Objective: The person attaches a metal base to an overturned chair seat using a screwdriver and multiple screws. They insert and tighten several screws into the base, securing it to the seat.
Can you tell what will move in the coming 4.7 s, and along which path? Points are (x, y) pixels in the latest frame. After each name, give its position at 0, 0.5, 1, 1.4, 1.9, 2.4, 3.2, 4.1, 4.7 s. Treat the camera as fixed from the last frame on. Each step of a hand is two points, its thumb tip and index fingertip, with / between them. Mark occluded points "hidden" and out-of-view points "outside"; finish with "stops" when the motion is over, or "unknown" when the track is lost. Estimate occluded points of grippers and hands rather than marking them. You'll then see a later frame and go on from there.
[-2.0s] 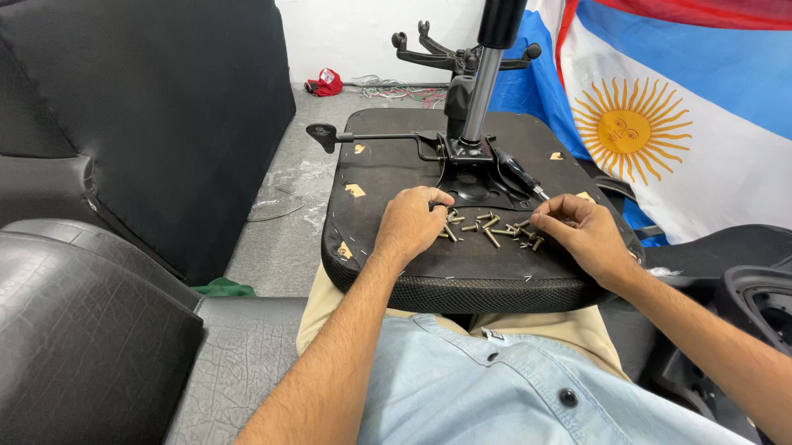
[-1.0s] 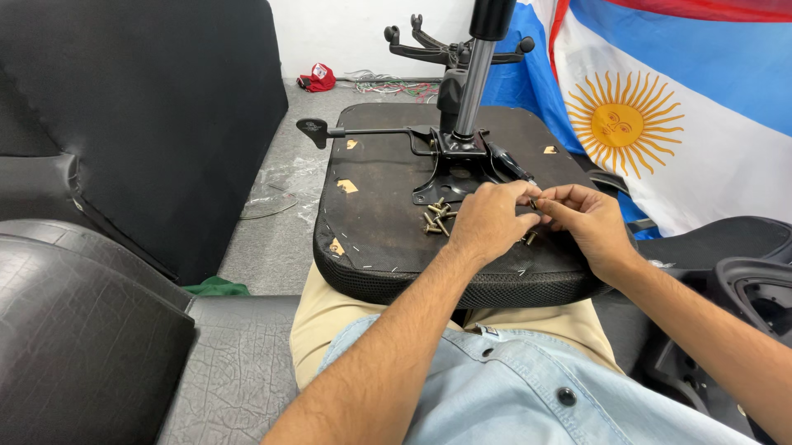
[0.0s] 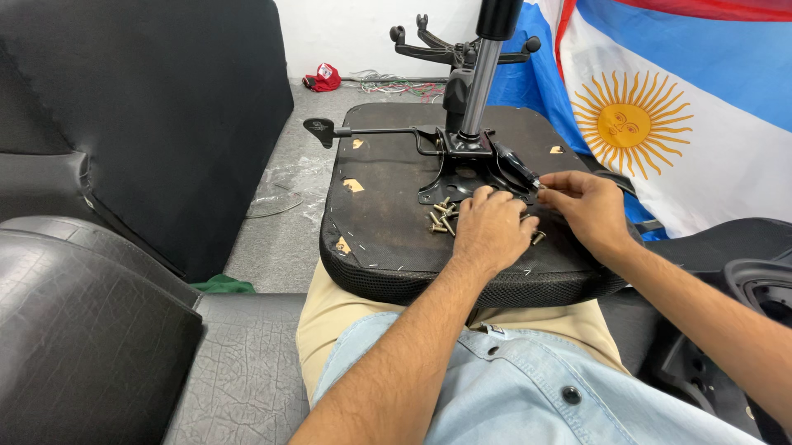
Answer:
brass-colored screw: (541, 188) (523, 193) stops
left hand: (535, 224)/(520, 210) (513, 196)/(508, 197) (417, 186)/(418, 189) (423, 190)/(415, 190) stops
right hand: (544, 193)/(542, 183) (528, 193)/(530, 181) (527, 194)/(528, 182) (528, 196)/(527, 183) (531, 193)/(525, 186) (529, 195)/(525, 186) stops

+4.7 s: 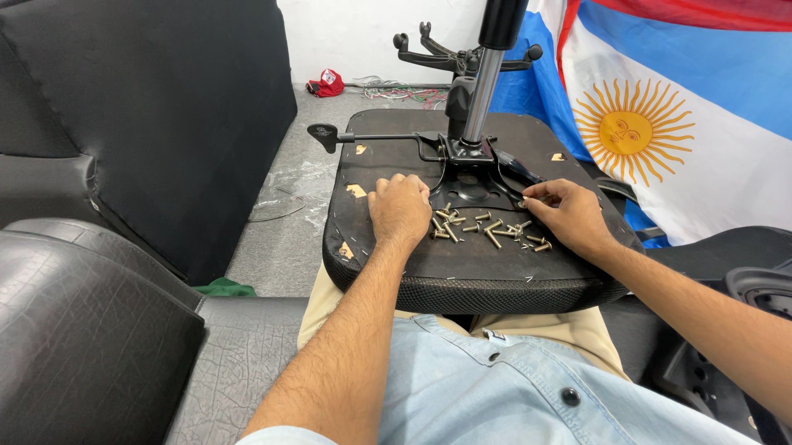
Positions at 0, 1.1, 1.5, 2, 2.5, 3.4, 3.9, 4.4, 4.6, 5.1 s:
black-handled screwdriver: (523, 174) (523, 174) (523, 174) (523, 174) (523, 174) (530, 176) (563, 165) (591, 114) (583, 115) (572, 116)
right hand: (528, 204)/(530, 194) (531, 201)/(531, 195) (532, 202)/(532, 196) (529, 205)/(534, 200) (530, 204)/(532, 195) (535, 189)/(542, 169) (568, 164)/(558, 172) (583, 125)/(578, 125) (573, 129)/(570, 123) (559, 133)/(557, 125)

